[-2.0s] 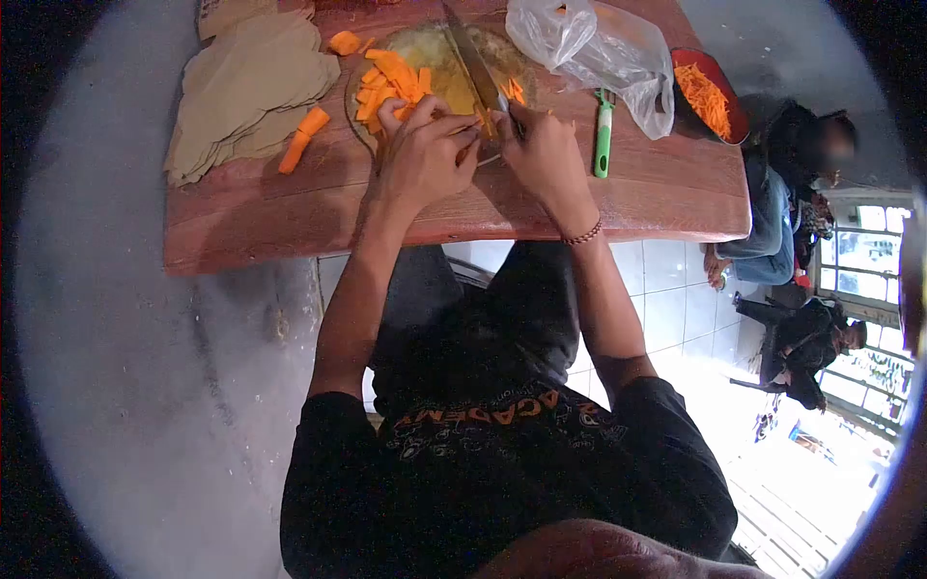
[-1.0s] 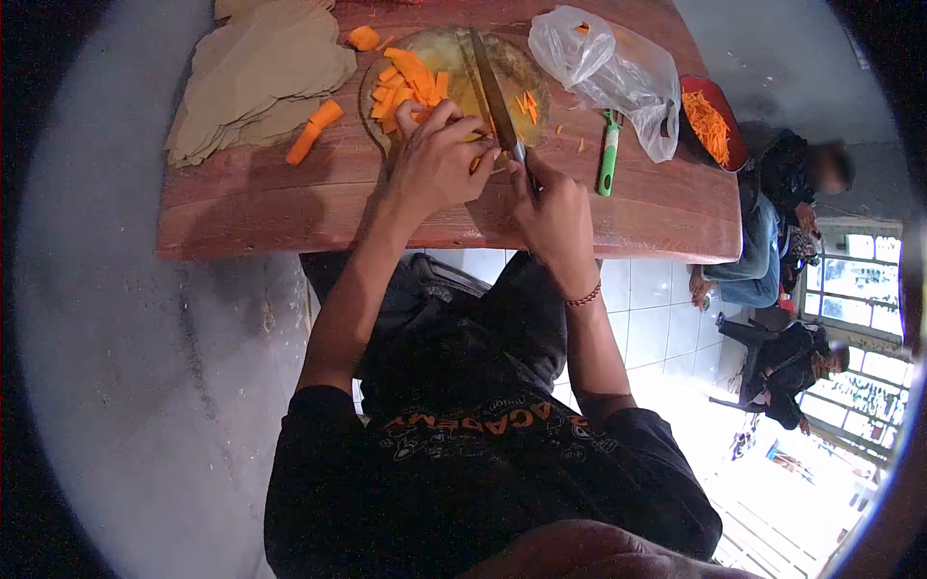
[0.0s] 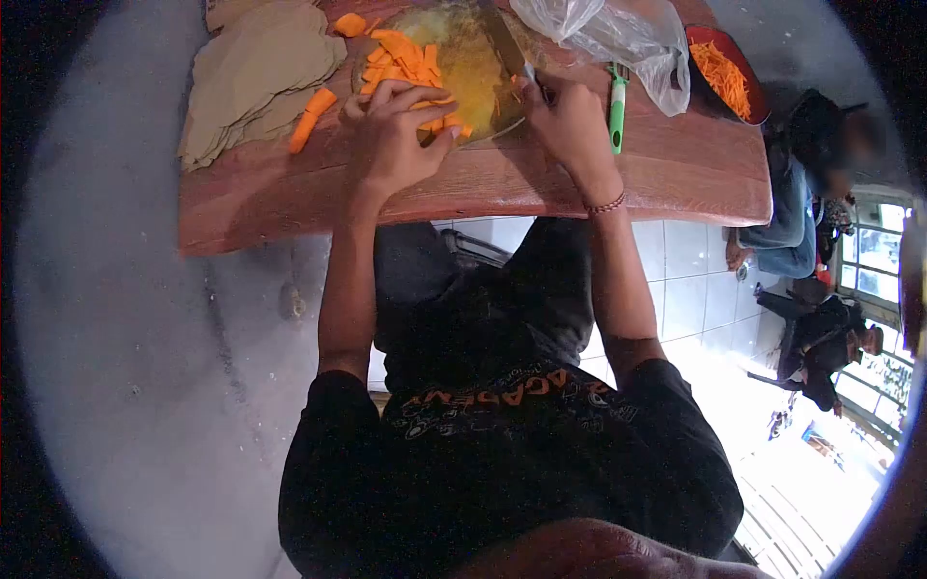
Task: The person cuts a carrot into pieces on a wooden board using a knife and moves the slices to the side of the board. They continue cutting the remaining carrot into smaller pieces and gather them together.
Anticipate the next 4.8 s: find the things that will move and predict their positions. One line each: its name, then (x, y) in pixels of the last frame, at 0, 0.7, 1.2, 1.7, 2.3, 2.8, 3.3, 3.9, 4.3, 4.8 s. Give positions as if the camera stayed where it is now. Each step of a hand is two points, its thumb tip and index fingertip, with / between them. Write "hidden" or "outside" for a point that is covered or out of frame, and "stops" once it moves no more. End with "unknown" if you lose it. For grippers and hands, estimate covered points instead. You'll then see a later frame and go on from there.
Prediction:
large kitchen knife: (516, 61) (502, 93) (530, 58) (516, 97) (520, 76) (506, 87) (500, 83) (487, 60) (497, 79) (495, 84)
flat carrot slice: hidden hidden (476, 57) (479, 85) stops
left hand: (454, 128)/(449, 112) (456, 131)/(453, 118) (478, 56)/(469, 51) (468, 89)/(461, 65) (486, 94)/(467, 67) (478, 99)/(471, 84) (477, 98)/(471, 91) stops
right hand: (522, 83)/(532, 90) (524, 121)/(524, 119) (539, 85)/(545, 94) (531, 127)/(533, 137) (534, 104)/(537, 110) (524, 120)/(527, 118) (519, 116)/(523, 110) (501, 90)/(507, 84) (513, 107)/(521, 107) (512, 109)/(519, 104)

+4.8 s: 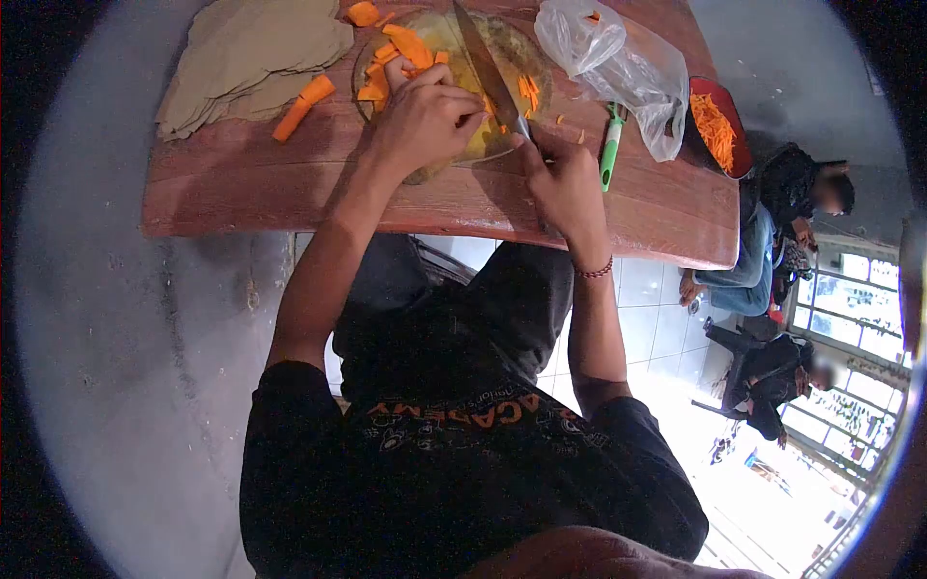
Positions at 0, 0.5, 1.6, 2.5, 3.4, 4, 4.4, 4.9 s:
large kitchen knife: (507, 107) (500, 76) (502, 107) (502, 107) (503, 107) (497, 75) (501, 107) (501, 109)
right hand: (520, 136)/(524, 131) (507, 108)/(519, 105) (517, 142)/(521, 135) (517, 141)/(520, 133) (518, 140)/(520, 134) (501, 109)/(511, 108) (516, 142)/(517, 132) (514, 142)/(518, 139)

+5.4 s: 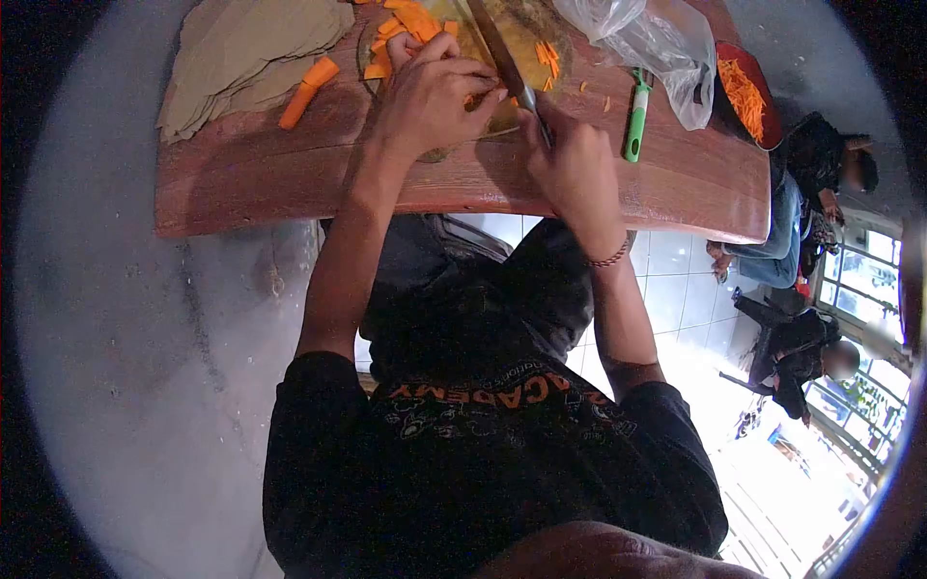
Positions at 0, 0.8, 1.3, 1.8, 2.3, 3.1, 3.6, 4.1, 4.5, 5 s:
large kitchen knife: (514, 78) (538, 60) (559, 66) (560, 76) (540, 86) (533, 84) (528, 49) (529, 82) (517, 51) (528, 83)
left hand: (497, 96)/(490, 84) (466, 87)/(460, 69) (466, 80)/(450, 64) (516, 74)/(502, 63) (501, 87)/(495, 77) stops
right hand: (523, 115)/(531, 116) (547, 96)/(553, 101) (567, 97)/(570, 101) (568, 104)/(571, 120) (553, 119)/(557, 122) (547, 119)/(553, 119) (535, 75)/(546, 76) (543, 114)/(549, 116) (525, 79)/(535, 76) (542, 113)/(550, 115)

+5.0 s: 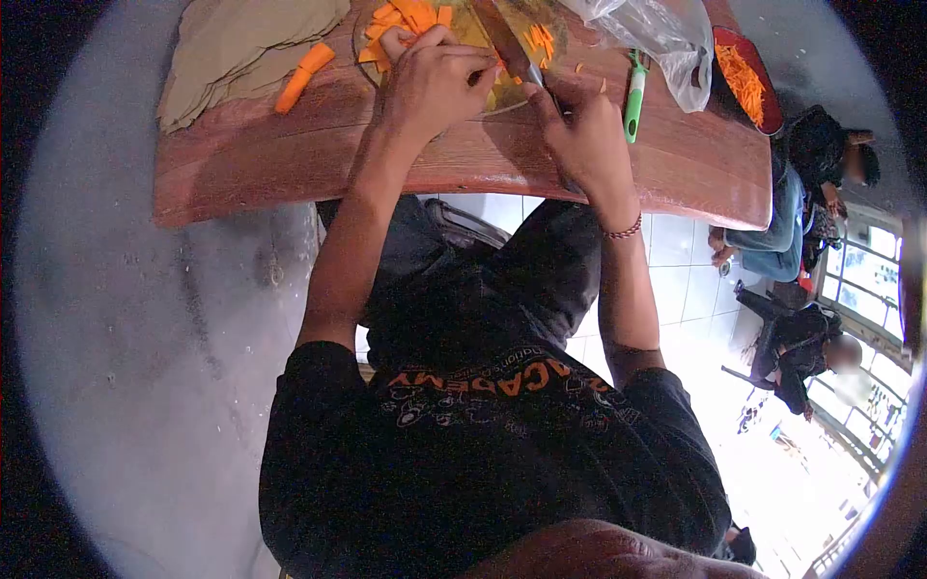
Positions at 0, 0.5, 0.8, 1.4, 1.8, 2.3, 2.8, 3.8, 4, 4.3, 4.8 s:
large kitchen knife: (520, 61) (505, 25) (522, 48) (515, 58) (512, 57) (507, 23) (516, 59) (503, 43) (509, 17) (497, 55) (544, 30)
left hand: (497, 71)/(491, 63) (490, 70)/(485, 67) (497, 75)/(489, 65) (498, 81)/(488, 73) (500, 85)/(490, 71) (490, 87)/(490, 71) (500, 83)/(488, 75) (491, 88)/(487, 76) (486, 92)/(488, 74) (466, 48)/(464, 35) (447, 21)/outside
right hand: (534, 90)/(543, 93) (514, 55)/(527, 51) (543, 83)/(544, 75) (532, 93)/(537, 90) (527, 98)/(530, 84) (520, 49)/(530, 52) (529, 94)/(539, 87) (509, 83)/(525, 87) (510, 47)/(532, 57) (511, 81)/(523, 87) (553, 60)/(558, 66)

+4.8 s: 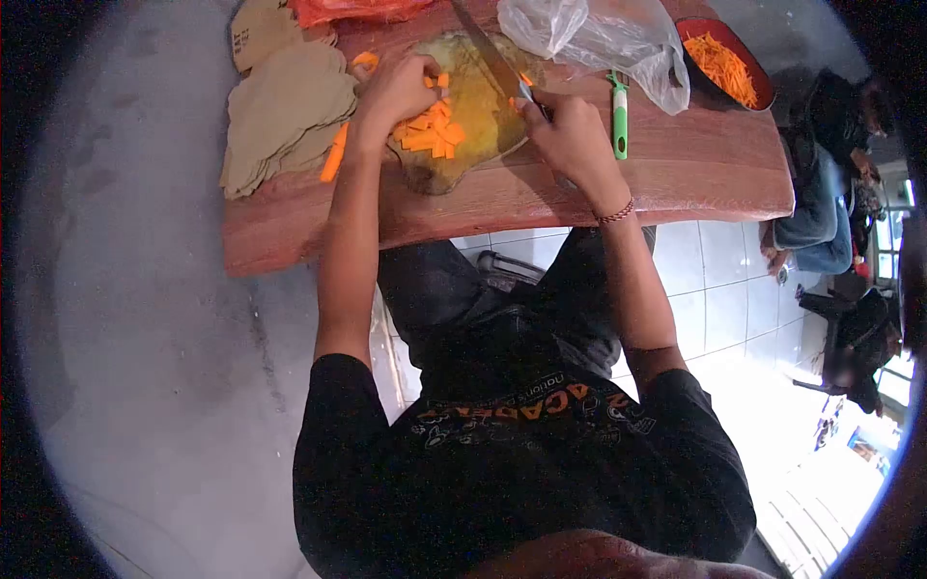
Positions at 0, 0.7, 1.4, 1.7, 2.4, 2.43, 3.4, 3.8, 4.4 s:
large kitchen knife: (510, 80) (511, 94) (502, 97) (495, 100) (491, 101) (492, 101) (491, 60) (494, 101) (491, 107)
flat carrot slice: (437, 81) (480, 106) (481, 103) (480, 105) stops
left hand: (442, 89)/(429, 69) (478, 95)/(466, 78) (486, 117)/(471, 107) (483, 116)/(472, 108) (476, 115)/(470, 110) (476, 115)/(470, 110) (477, 126)/(471, 121) stops
right hand: (522, 104)/(534, 107) (525, 116)/(538, 126) (515, 119)/(527, 121) (510, 121)/(520, 121) (507, 122)/(517, 124) (507, 123)/(518, 125) (497, 79)/(514, 80) (507, 123)/(520, 121) (504, 131)/(521, 138)

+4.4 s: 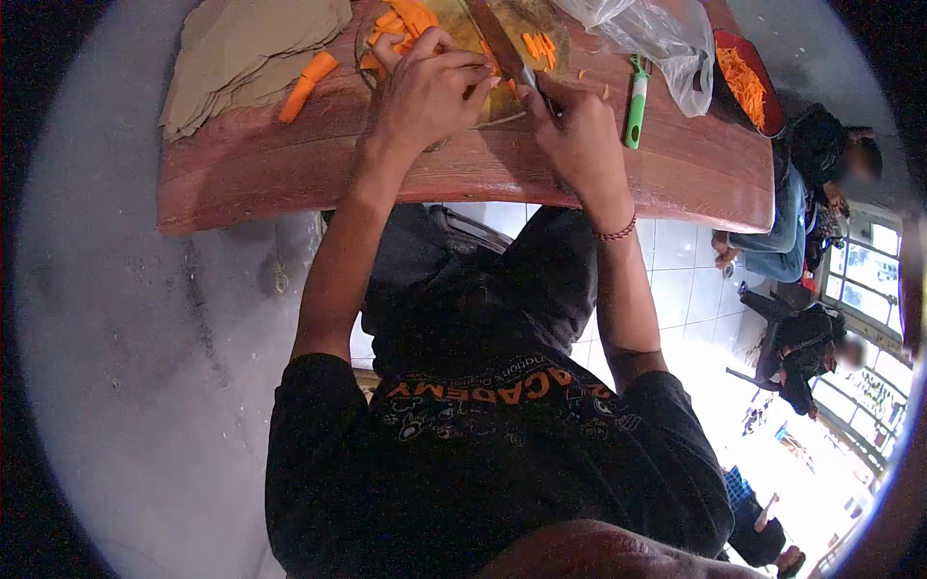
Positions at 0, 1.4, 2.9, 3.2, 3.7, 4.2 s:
large kitchen knife: (514, 62) (513, 65) (492, 33) (504, 37) (503, 67) (492, 17)
left hand: (492, 80)/(484, 71) (487, 80)/(483, 70) (479, 89)/(479, 81) (483, 84)/(480, 78) (488, 81)/(480, 77) (479, 93)/(476, 79)
right hand: (526, 93)/(539, 103) (529, 96)/(535, 94) (497, 59)/(515, 68) (510, 61)/(529, 60) (514, 103)/(524, 104) (496, 43)/(514, 52)

